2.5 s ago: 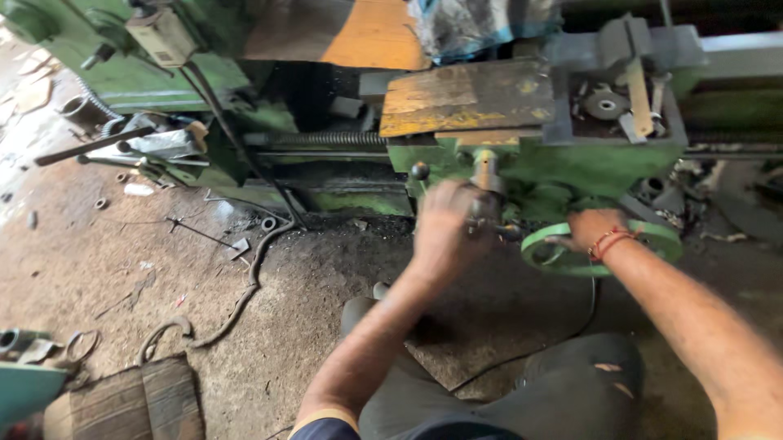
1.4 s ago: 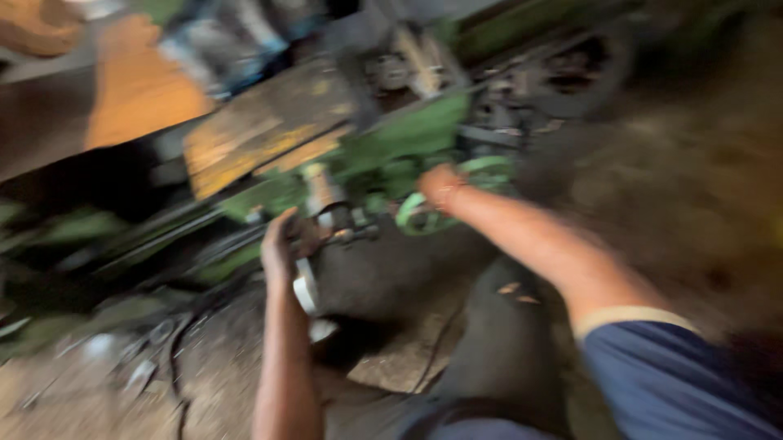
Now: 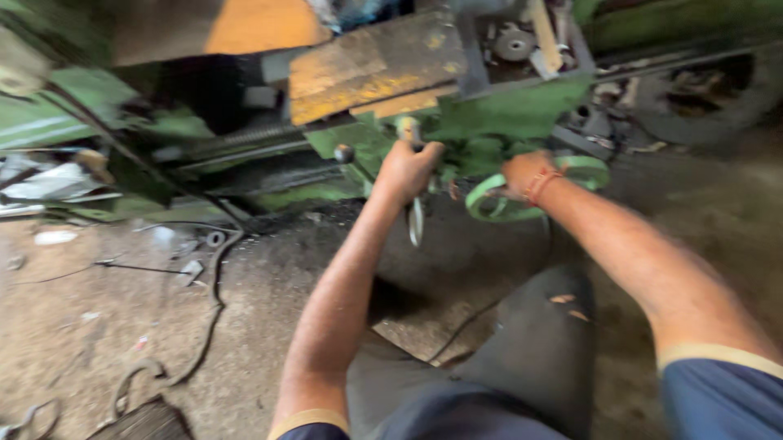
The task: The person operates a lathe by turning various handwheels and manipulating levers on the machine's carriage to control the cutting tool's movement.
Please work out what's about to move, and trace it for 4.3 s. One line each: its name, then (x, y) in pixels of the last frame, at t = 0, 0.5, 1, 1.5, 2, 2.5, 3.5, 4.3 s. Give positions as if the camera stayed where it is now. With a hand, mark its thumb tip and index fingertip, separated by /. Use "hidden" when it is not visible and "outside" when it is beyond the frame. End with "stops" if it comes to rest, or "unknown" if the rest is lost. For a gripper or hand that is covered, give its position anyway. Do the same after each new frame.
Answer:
steel ball crank handle: (415, 199) (425, 197) (430, 187) (432, 185) (437, 190) (440, 191) (443, 195) (432, 192)
green spoked handwheel: (537, 188) (539, 188) (534, 187) (535, 185) (546, 181) stops
left hand: (437, 144)/(429, 161) (453, 144)/(439, 159) (472, 145)/(454, 154) (477, 152)/(464, 160) (493, 155)/(474, 159) (504, 156)/(486, 158) (509, 170)/(498, 172) (498, 177)/(492, 177)
right hand: (488, 196)/(512, 178) (490, 196)/(516, 178) (486, 194)/(511, 176) (485, 192)/(509, 174) (493, 190)/(517, 173) (493, 189)/(508, 160) (519, 174)/(525, 174) (517, 173)/(521, 170)

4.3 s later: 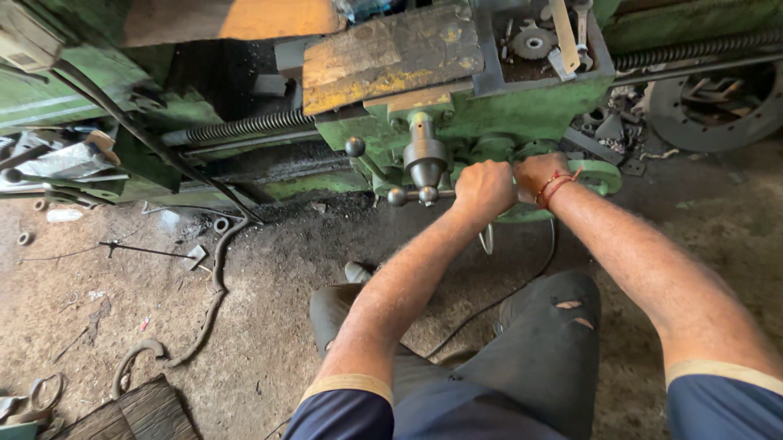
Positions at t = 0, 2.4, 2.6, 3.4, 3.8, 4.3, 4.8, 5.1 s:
steel ball crank handle: (438, 197) hidden hidden (452, 205) (457, 213) (455, 219) (447, 216) (443, 221)
green spoked handwheel: (553, 189) hidden hidden (552, 198) (570, 199) (566, 199) (560, 201) (562, 205)

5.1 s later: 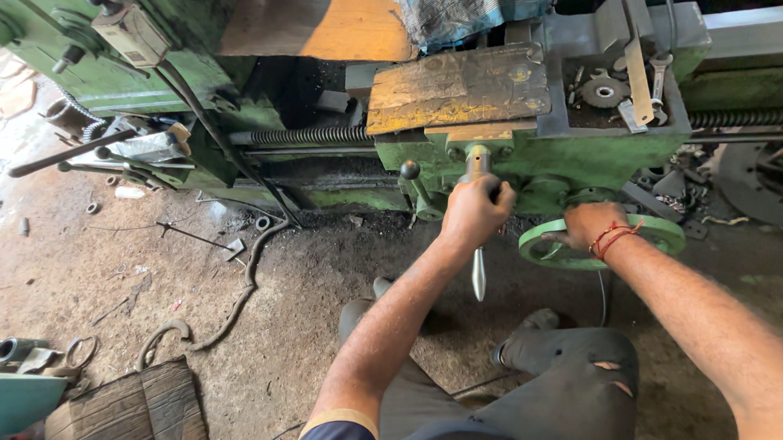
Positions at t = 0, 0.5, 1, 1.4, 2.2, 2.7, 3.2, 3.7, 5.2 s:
steel ball crank handle: (477, 240) (496, 240) (509, 227) (485, 235) (480, 210) (483, 215) (470, 231) (474, 228) (476, 221)
green spoked handwheel: (601, 243) (620, 254) (608, 245) (587, 223) (593, 234) (594, 241) (598, 244) (607, 238) (602, 243)
left hand: (509, 183)/(498, 195) (563, 186)/(545, 190) (567, 168)/(558, 170) (537, 173)/(528, 176) (544, 188)/(537, 188) (544, 191)/(540, 192) (534, 205)/(528, 207) (528, 207)/(522, 209) (474, 199)/(462, 186)
right hand: (544, 238)/(575, 227) (569, 239)/(599, 239) (567, 233)/(585, 218) (557, 217)/(580, 203) (556, 225)/(570, 209) (556, 227)/(573, 214) (546, 236)/(575, 214) (547, 234)/(578, 222) (545, 236)/(576, 224)

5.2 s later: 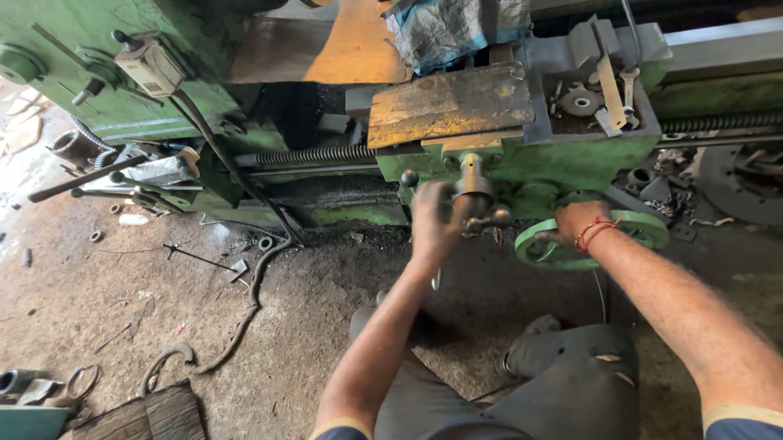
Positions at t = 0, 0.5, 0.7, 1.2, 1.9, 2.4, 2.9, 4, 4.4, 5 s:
steel ball crank handle: (467, 224) (463, 225) (463, 225) (465, 225) (464, 224) (463, 224) (464, 225) (484, 224) stops
left hand: (464, 204)/(453, 192) (418, 220)/(431, 220) (422, 217)/(425, 232) (424, 205)/(424, 223) (433, 195)/(431, 215) (430, 189)/(430, 213) (452, 181)/(448, 204) (515, 184)/(498, 201) (532, 189)/(510, 200) (552, 209)/(532, 212)

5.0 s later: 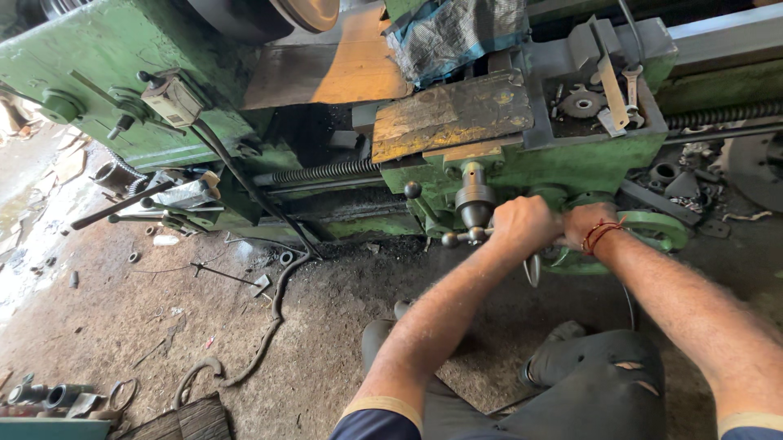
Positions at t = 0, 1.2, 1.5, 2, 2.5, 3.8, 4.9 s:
steel ball crank handle: (492, 236) (492, 237) (478, 228) (479, 241) (481, 252) (465, 254) (462, 245)
green spoked handwheel: (612, 243) (606, 248) (589, 235) (598, 242) (598, 253) (600, 247) (598, 245)
left hand: (556, 217)/(537, 221) (484, 244)/(478, 238) (423, 200)/(433, 210) (423, 198)/(432, 225) (452, 200)/(453, 218) (512, 200)/(505, 211) (520, 221)/(517, 224)
right hand: (554, 243)/(573, 228) (569, 245)/(574, 233) (532, 238)/(541, 221) (525, 244)/(531, 237) (526, 259)/(532, 248) (527, 258)/(537, 243) (521, 246)/(530, 234)

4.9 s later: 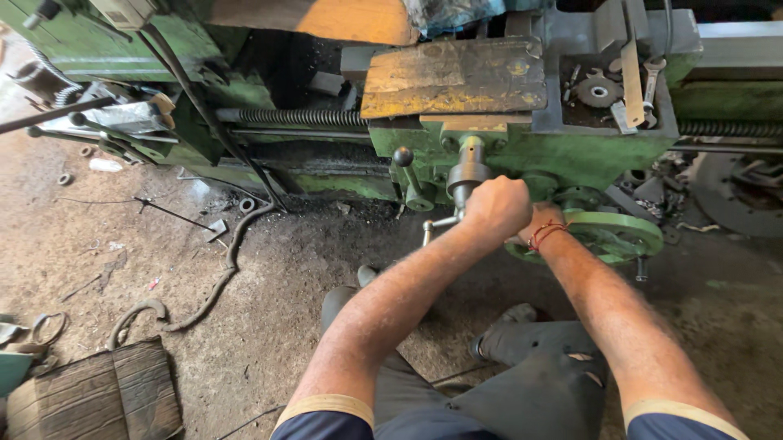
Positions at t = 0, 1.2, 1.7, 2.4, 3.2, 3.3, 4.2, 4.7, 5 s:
steel ball crank handle: (453, 221) (458, 218) (459, 215) (469, 219) (468, 225) (470, 225) (480, 217) stops
left hand: (518, 205)/(514, 208) (520, 226)/(522, 220) (519, 232)/(517, 223) (428, 180)/(430, 178) (457, 168)/(447, 192) (467, 170)/(461, 191) (525, 179)/(511, 186) (544, 191)/(525, 200) (547, 201)/(531, 207)
right hand: (507, 229)/(518, 218) (526, 223)/(531, 226) (528, 229)/(534, 227) (519, 244)/(535, 231) (517, 249)/(534, 234) (518, 247)/(533, 233) (518, 246)/(530, 232) (510, 232)/(518, 211) (510, 224)/(514, 209)

